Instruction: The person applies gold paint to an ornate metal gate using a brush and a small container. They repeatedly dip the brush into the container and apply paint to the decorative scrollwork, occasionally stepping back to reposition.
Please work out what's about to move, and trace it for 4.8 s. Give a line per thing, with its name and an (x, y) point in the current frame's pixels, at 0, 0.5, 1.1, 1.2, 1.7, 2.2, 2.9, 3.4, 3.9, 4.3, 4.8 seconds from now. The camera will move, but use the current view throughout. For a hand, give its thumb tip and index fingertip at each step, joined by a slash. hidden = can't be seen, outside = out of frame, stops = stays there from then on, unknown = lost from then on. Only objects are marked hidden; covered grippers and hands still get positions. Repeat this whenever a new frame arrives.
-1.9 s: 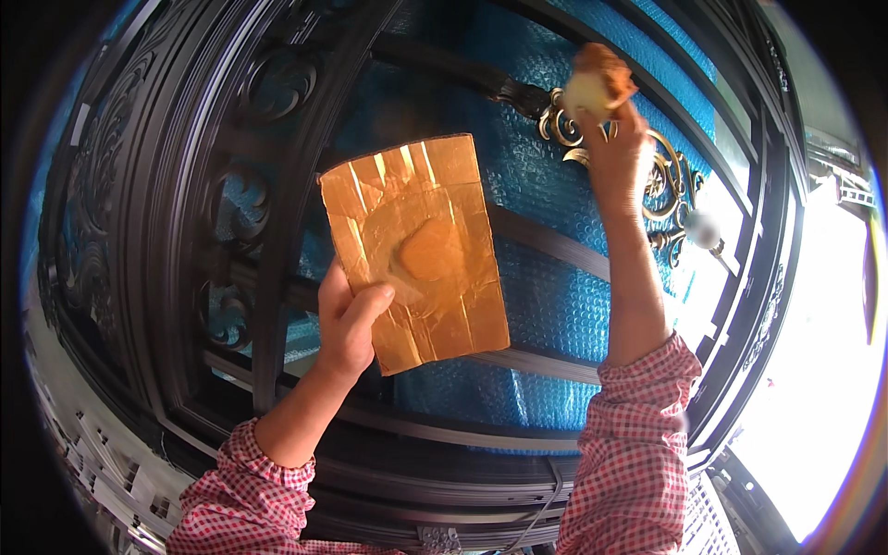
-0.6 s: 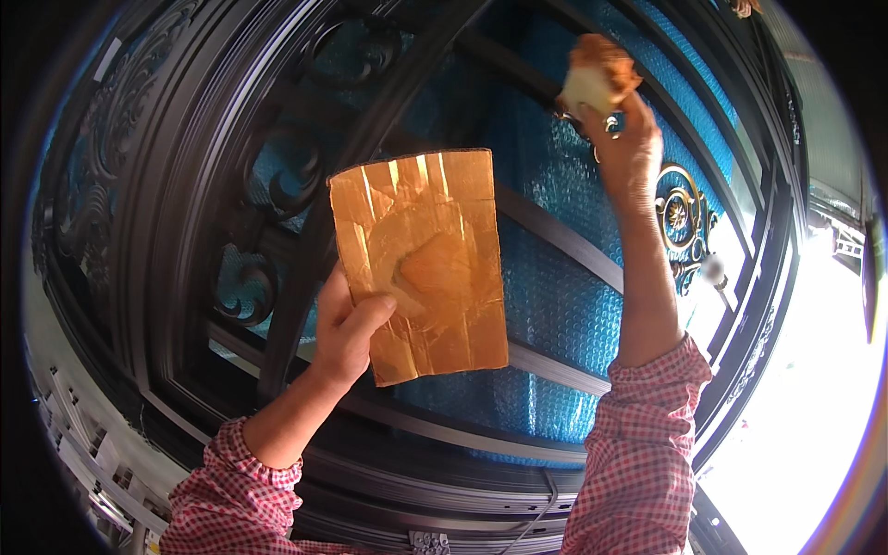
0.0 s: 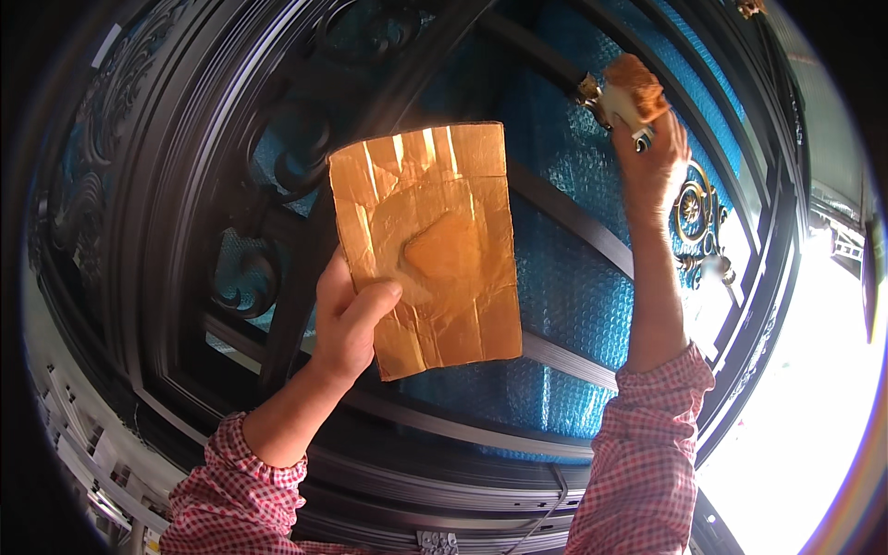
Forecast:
gold-painted cardboard palette: (429, 248) (434, 244) (440, 247) (435, 248) (440, 248) (441, 247) (449, 245) (443, 245) (442, 246) (445, 246) (454, 247)
paint-stained yellow sponge: (631, 94) (584, 107) (646, 83) (642, 84) (653, 97) (628, 118) (662, 122) (658, 100) (637, 77) (666, 83) (657, 59)
left hand: (388, 288)/(396, 228) (399, 282)/(405, 227) (400, 282)/(405, 229) (397, 283)/(403, 229) (399, 287)/(407, 229) (403, 284)/(408, 228) (408, 282)/(414, 228) (406, 283)/(412, 229) (404, 283)/(411, 230) (405, 283)/(410, 225) (413, 285)/(416, 222)
right hand: (616, 121)/(638, 114) (599, 134)/(610, 115) (634, 114)/(652, 113) (635, 111)/(653, 109) (642, 123)/(657, 113) (628, 142)/(652, 138) (643, 142)/(660, 142) (640, 120)/(654, 120) (624, 106)/(640, 100) (659, 108)/(670, 108) (650, 80)/(654, 80)

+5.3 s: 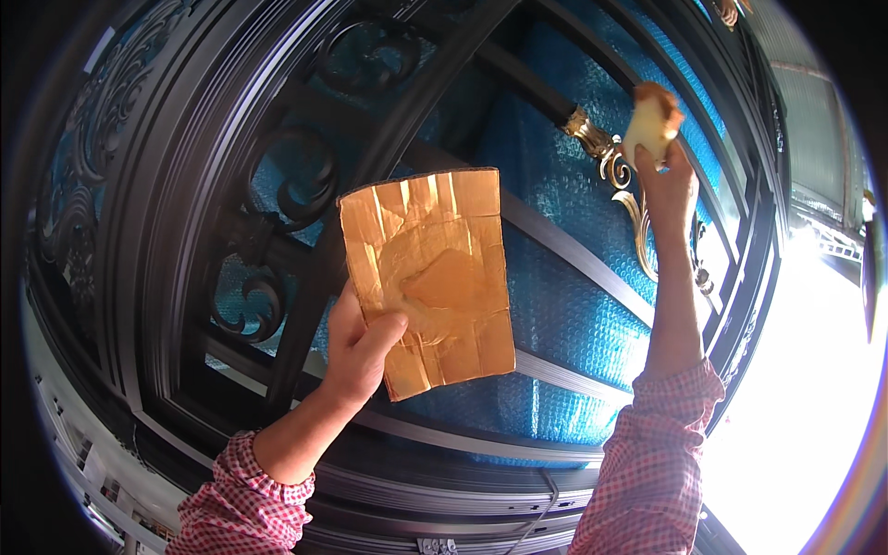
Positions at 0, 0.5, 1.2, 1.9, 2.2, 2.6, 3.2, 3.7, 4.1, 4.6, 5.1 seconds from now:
gold-painted cardboard palette: (427, 283) (424, 281) (424, 280) (422, 278) (422, 278) (425, 278) (475, 298) (501, 312) (495, 296) (493, 296) (488, 293)
paint-stained yellow sponge: (652, 123) (596, 147) (661, 158) (641, 182) (654, 198) (665, 222) (629, 311) (573, 344) (664, 291) (673, 246) (652, 198)
right hand: (639, 149)/(650, 144) (607, 164)/(616, 146) (634, 183)/(647, 179) (645, 207)/(658, 194) (648, 224)/(660, 212) (652, 239)/(665, 235) (585, 326)/(614, 297) (547, 350)/(572, 331) (635, 298)/(655, 280) (652, 259)/(670, 243) (638, 219)/(655, 202)

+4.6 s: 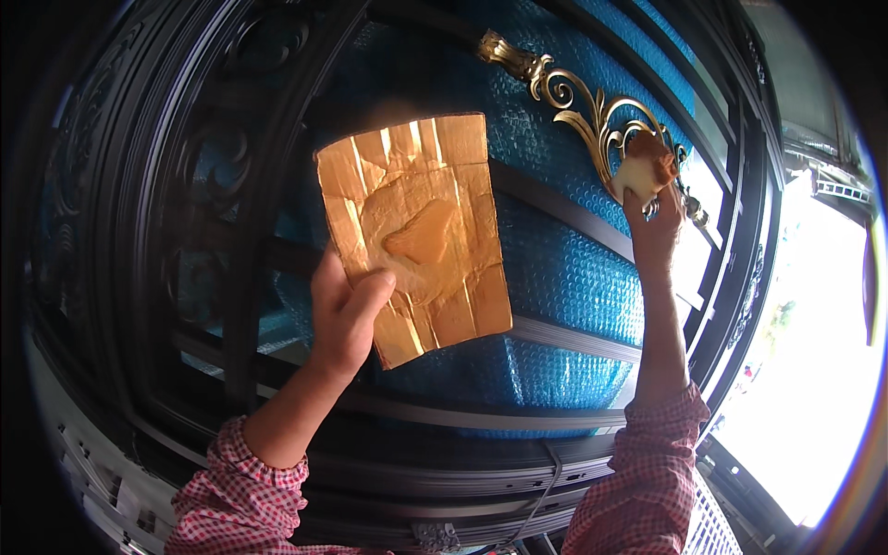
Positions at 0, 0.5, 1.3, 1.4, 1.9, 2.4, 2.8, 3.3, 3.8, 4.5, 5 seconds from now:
paint-stained yellow sponge: (645, 168) (606, 117) (589, 70) (622, 102) (615, 73) (629, 98) (653, 146) (628, 178) (652, 220) (675, 225) (633, 170)
left hand: (380, 276)/(379, 223) (376, 275)/(376, 222) (374, 281)/(371, 225) (372, 280)/(370, 224) (373, 281)/(374, 224) (374, 278)/(374, 225) (369, 278)/(368, 224) (364, 277)/(362, 222) (360, 273)/(358, 223) (386, 270)/(386, 219) (371, 273)/(368, 221)
right hand: (623, 186)/(642, 166) (594, 142)/(611, 122) (585, 98)/(605, 77) (609, 124)/(628, 102) (593, 92)/(616, 86) (611, 117)/(629, 110) (631, 162)/(643, 151) (615, 193)/(639, 174) (636, 224)/(655, 208) (659, 234)/(675, 227) (615, 186)/(637, 172)

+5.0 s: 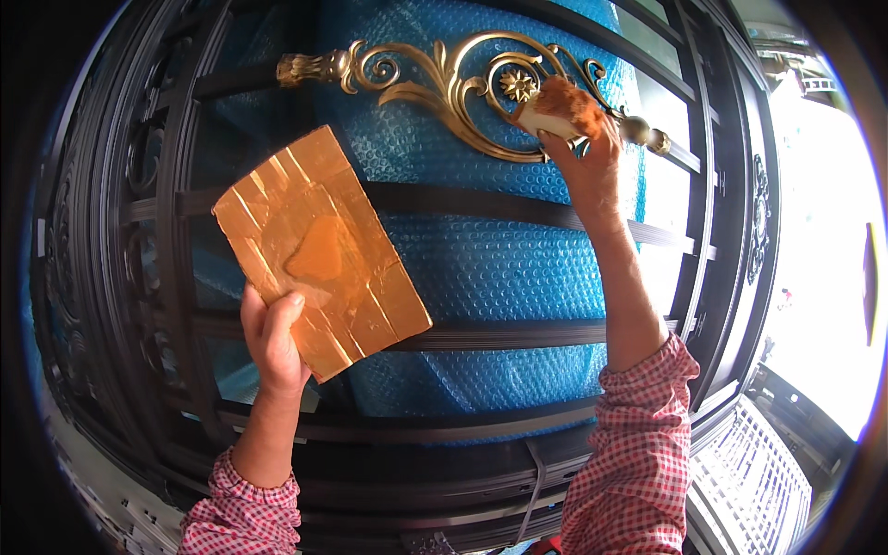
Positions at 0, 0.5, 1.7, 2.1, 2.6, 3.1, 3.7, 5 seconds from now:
paint-stained yellow sponge: (558, 111) (607, 116) (658, 91) (690, 99) (684, 124) (638, 62) (641, 68) (593, 33)
right hand: (544, 136)/(564, 112) (583, 135)/(601, 114) (647, 116)/(663, 111) (681, 119)/(693, 118) (667, 139)/(677, 141) (621, 77)/(633, 73) (622, 83)/(636, 81) (575, 56)/(591, 48)

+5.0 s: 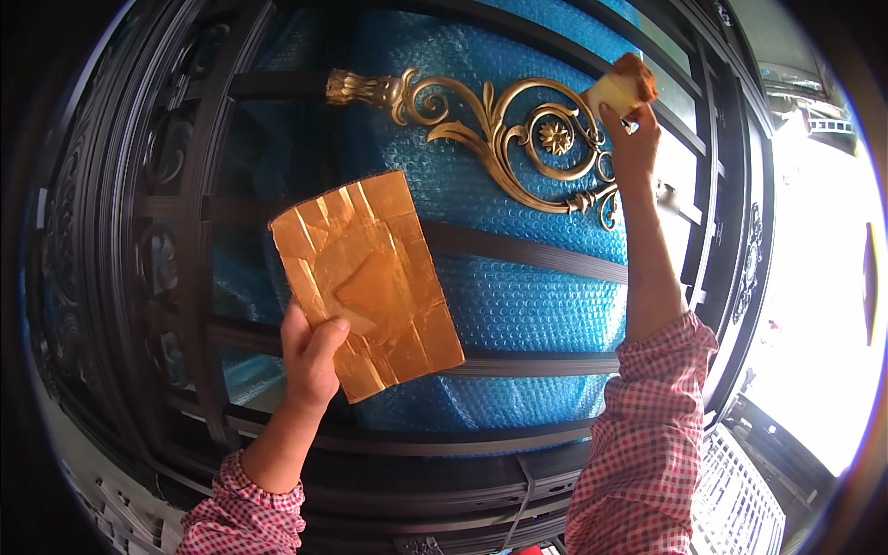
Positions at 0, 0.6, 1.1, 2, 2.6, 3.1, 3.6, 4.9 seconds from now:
gold-painted cardboard palette: (368, 286) (368, 287) (369, 287) (329, 314) (323, 323) (325, 319) (320, 319) (316, 322)
paint-stained yellow sponge: (622, 87) (608, 80) (586, 68) (619, 76) (464, 33) (441, 24) (408, 72) (454, 48)
left hand: (337, 324)/(334, 273) (338, 325)/(337, 275) (341, 326)/(338, 274) (307, 358)/(297, 309) (306, 364)/(296, 317) stops
right hand: (603, 108)/(617, 101) (589, 95)/(607, 89) (573, 90)/(591, 83) (597, 87)/(610, 84) (448, 73)/(468, 58) (433, 62)/(458, 50) (428, 97)/(436, 80) (463, 76)/(482, 61)

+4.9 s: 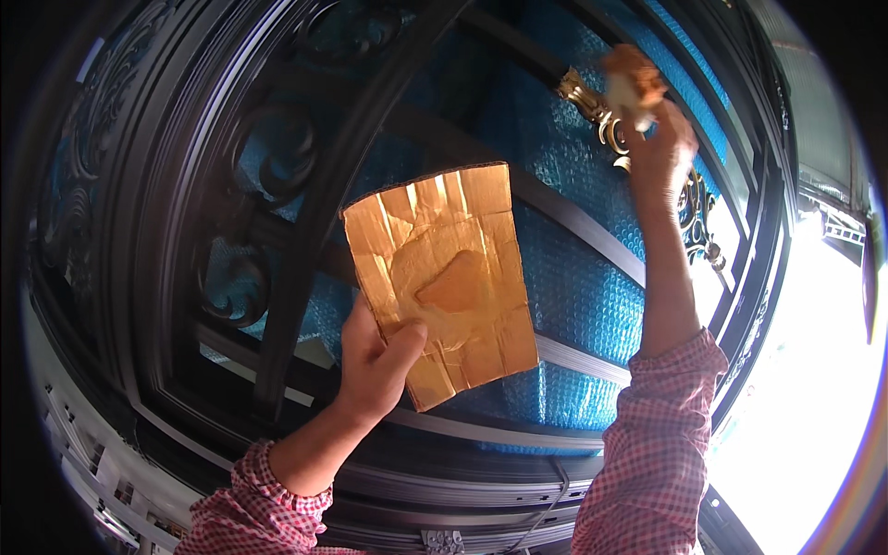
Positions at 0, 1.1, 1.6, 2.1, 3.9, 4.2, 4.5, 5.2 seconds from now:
paint-stained yellow sponge: (631, 83) (651, 121) (656, 126) (654, 151) (688, 201) (681, 239) (682, 249) (686, 207)
right hand: (629, 109)/(649, 105) (638, 146)/(656, 147) (646, 146)/(660, 144) (646, 177)/(658, 163) (673, 215)/(682, 205) (670, 244)/(685, 232) (669, 256)/(686, 244) (680, 211)/(688, 198)

